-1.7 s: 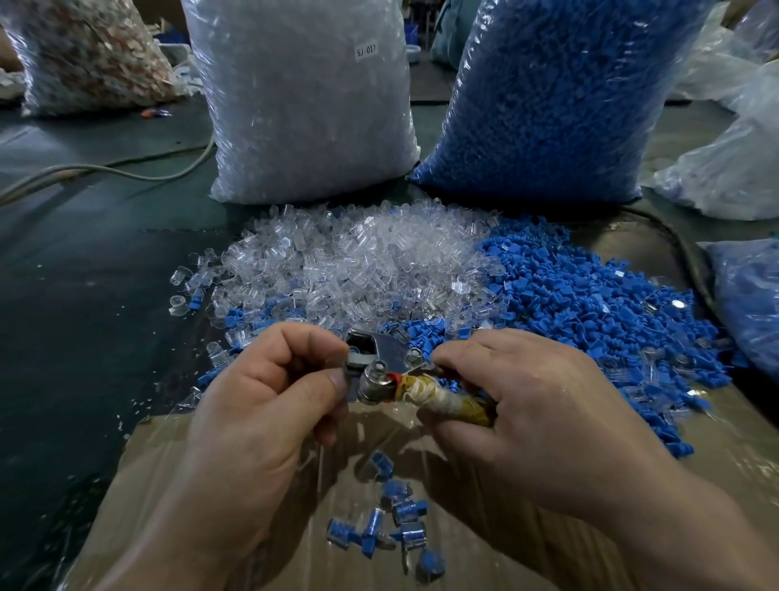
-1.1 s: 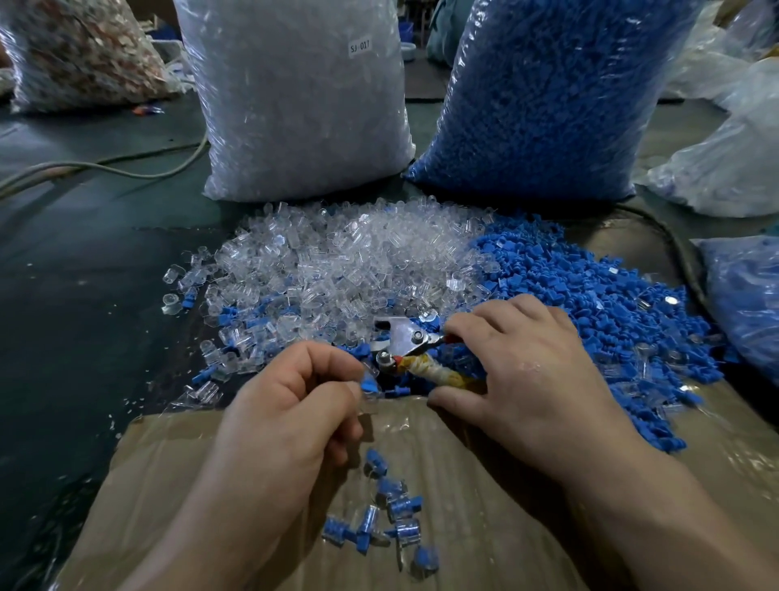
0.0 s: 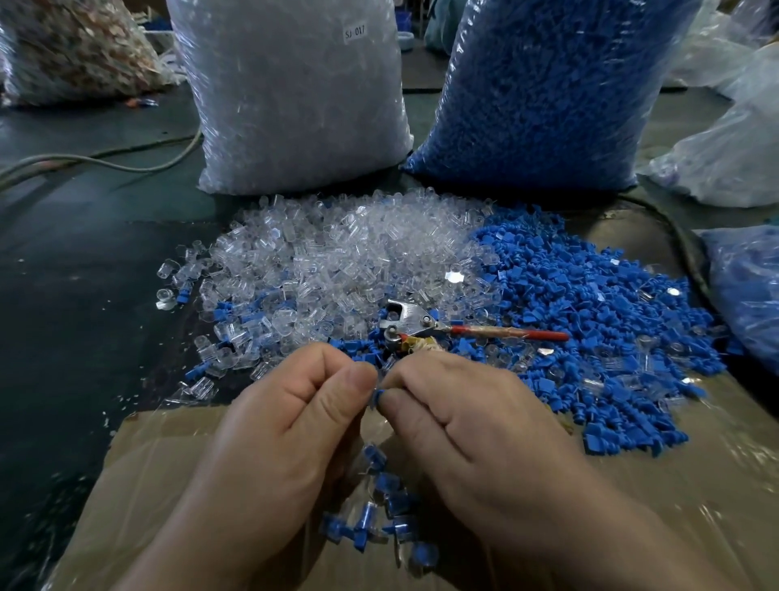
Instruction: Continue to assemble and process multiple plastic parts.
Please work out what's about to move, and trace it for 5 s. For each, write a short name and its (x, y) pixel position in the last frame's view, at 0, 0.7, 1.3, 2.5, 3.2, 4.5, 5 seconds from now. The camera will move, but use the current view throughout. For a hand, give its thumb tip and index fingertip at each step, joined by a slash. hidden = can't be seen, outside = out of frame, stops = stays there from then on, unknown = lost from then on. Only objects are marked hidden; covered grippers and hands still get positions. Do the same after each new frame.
blue and clear plastic part: (375, 396) (367, 436) (362, 467) stops
left hand: (368, 379)/(358, 401) (391, 440)/(372, 435) (383, 409)/(376, 388) (371, 393)/(363, 357) (375, 400)/(367, 369) (369, 393)/(374, 370) (359, 388)/(369, 372)
right hand: (372, 397)/(394, 426) (393, 417)/(427, 386) (381, 384)/(399, 385) (419, 364)/(402, 352) (379, 381)/(379, 380) (430, 363)/(452, 273) (446, 351)/(446, 309)

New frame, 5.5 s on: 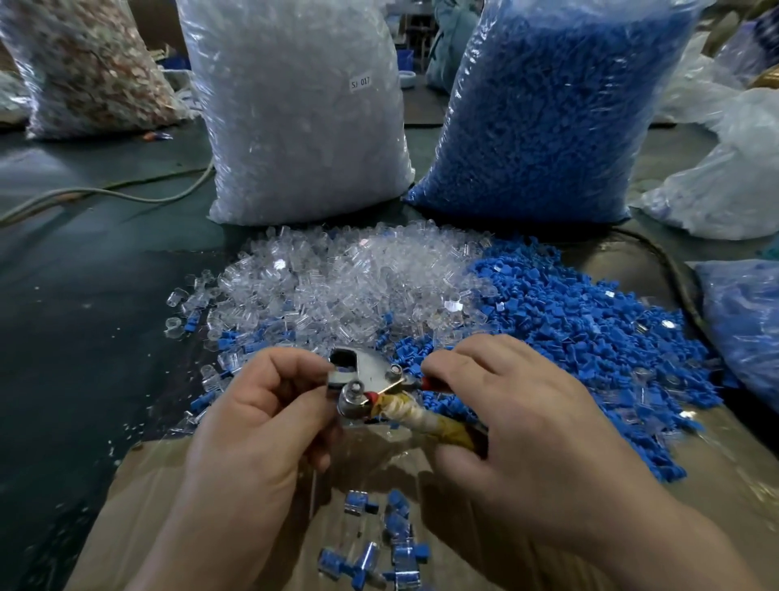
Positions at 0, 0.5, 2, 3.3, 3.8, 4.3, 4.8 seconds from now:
pliers with red and yellow taped handles: (392, 396) (402, 397) (400, 400) (430, 357) stops
blue and clear plastic part: (333, 385) (342, 386) (339, 383) (371, 418) (382, 429) (387, 461) (391, 491)
left hand: (345, 399)/(339, 382) (344, 408)/(348, 382) (332, 406)/(340, 378) (357, 402)/(364, 421) (389, 442)/(376, 416) (396, 470)/(391, 457) (398, 438)/(384, 376)
right hand: (433, 442)/(421, 368) (428, 450)/(412, 381) (423, 449)/(411, 394) (383, 415)/(400, 430) (402, 418)/(426, 465) (370, 418)/(392, 367) (390, 403)/(416, 397)

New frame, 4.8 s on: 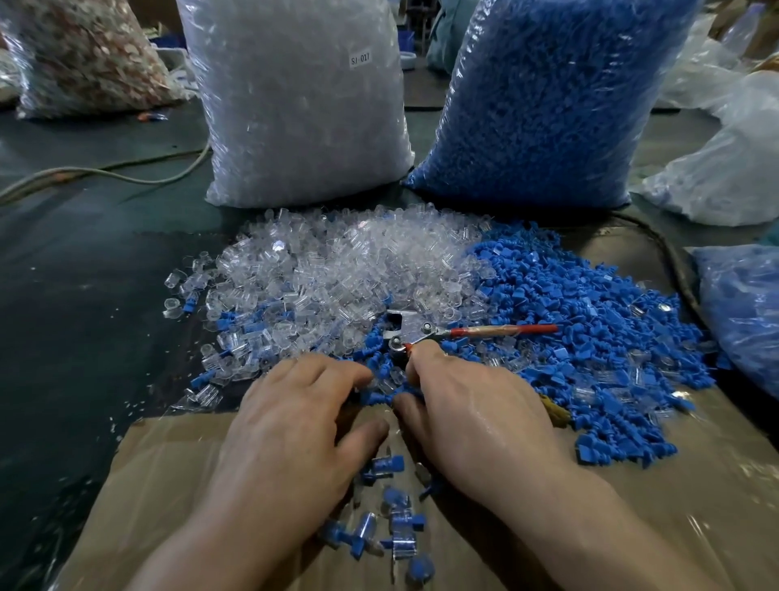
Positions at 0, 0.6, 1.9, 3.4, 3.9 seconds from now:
blue and clear plastic part: hidden hidden hidden (378, 388) (306, 345)
left hand: (395, 414)/(382, 355) (386, 416)/(394, 359) (357, 393)/(356, 390) (399, 412)/(385, 370) (319, 365)/(311, 344)
right hand: (387, 381)/(413, 375) (394, 387)/(387, 371) (400, 382)/(397, 368) (381, 390)/(365, 374) (438, 377)/(459, 302)

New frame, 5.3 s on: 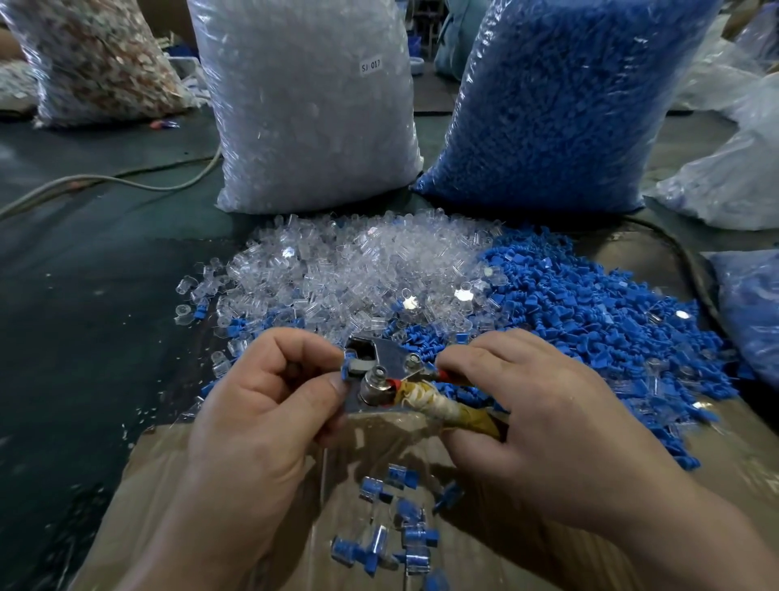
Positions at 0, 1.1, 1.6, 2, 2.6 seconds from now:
pliers with red and yellow taped handles: (411, 386) (431, 356) stops
blue and clear plastic part: (346, 369) (388, 398) (390, 412) (388, 415) (412, 420)
left hand: (347, 391)/(350, 367) (384, 395)/(381, 385) (381, 398)/(372, 421) (381, 399)/(372, 432) (408, 411)/(411, 428)
right hand: (437, 434)/(423, 369) (390, 406)/(406, 405) (394, 406)/(412, 428) (391, 405)/(420, 443) (417, 436)/(438, 476)

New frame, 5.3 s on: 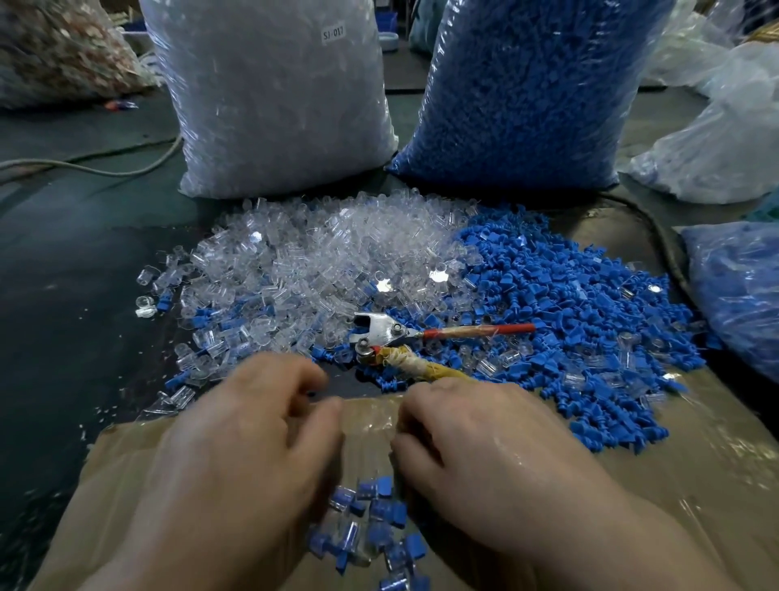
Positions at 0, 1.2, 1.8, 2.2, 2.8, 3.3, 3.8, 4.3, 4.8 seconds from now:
blue and clear plastic part: hidden hidden hidden (339, 368) (368, 359) (356, 372) (365, 362) (354, 363) (361, 369)
left hand: (355, 399)/(341, 392) (351, 411)/(353, 375) (329, 371)/(324, 371) (343, 387)/(337, 354) (360, 389)/(372, 357) (366, 373)/(351, 341) (379, 382)/(360, 359) (348, 392)/(354, 361) (358, 393)/(355, 360)
right hand: (380, 427)/(402, 430) (352, 393)/(379, 390) (376, 367)/(392, 373) (372, 360)/(380, 362) (364, 371)/(361, 374) (384, 362)/(385, 369) (373, 382)/(387, 394) (386, 374)/(397, 388) (378, 395)/(402, 408)

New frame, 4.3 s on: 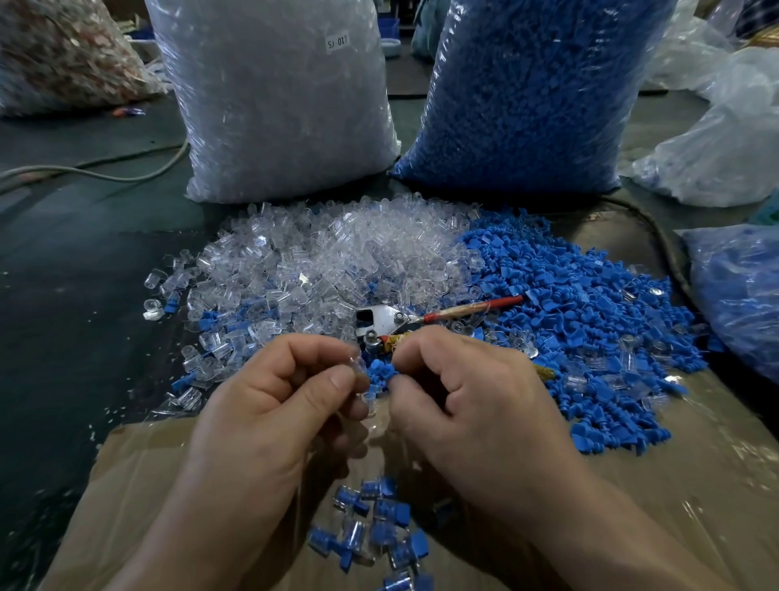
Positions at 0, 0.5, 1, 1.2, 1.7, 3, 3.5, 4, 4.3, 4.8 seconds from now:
pliers with red and yellow taped handles: (404, 328) (404, 328) (404, 328) (404, 328) (404, 328) (378, 357) (379, 365) (388, 363) (407, 337) (409, 332)
blue and clear plastic part: (358, 364) (365, 370) (371, 383) (364, 383) (363, 395) (313, 351) (318, 353) (304, 344) (352, 387) (372, 381)
left hand: (352, 392)/(358, 362) (361, 393)/(359, 361) (365, 404)/(372, 362) (359, 407)/(371, 358) (369, 399)/(361, 374) (315, 364)/(311, 340) (318, 369)/(321, 342) (300, 359)/(298, 340) (343, 395)/(351, 377) (375, 377)/(374, 370)
right hand: (389, 375)/(400, 389) (382, 396)/(405, 408) (376, 391)/(386, 398) (370, 378)/(370, 382) (371, 394)/(355, 370) (422, 397)/(414, 331) (411, 410)/(399, 345) (421, 408)/(413, 336) (422, 374)/(443, 318) (387, 370)/(395, 385)

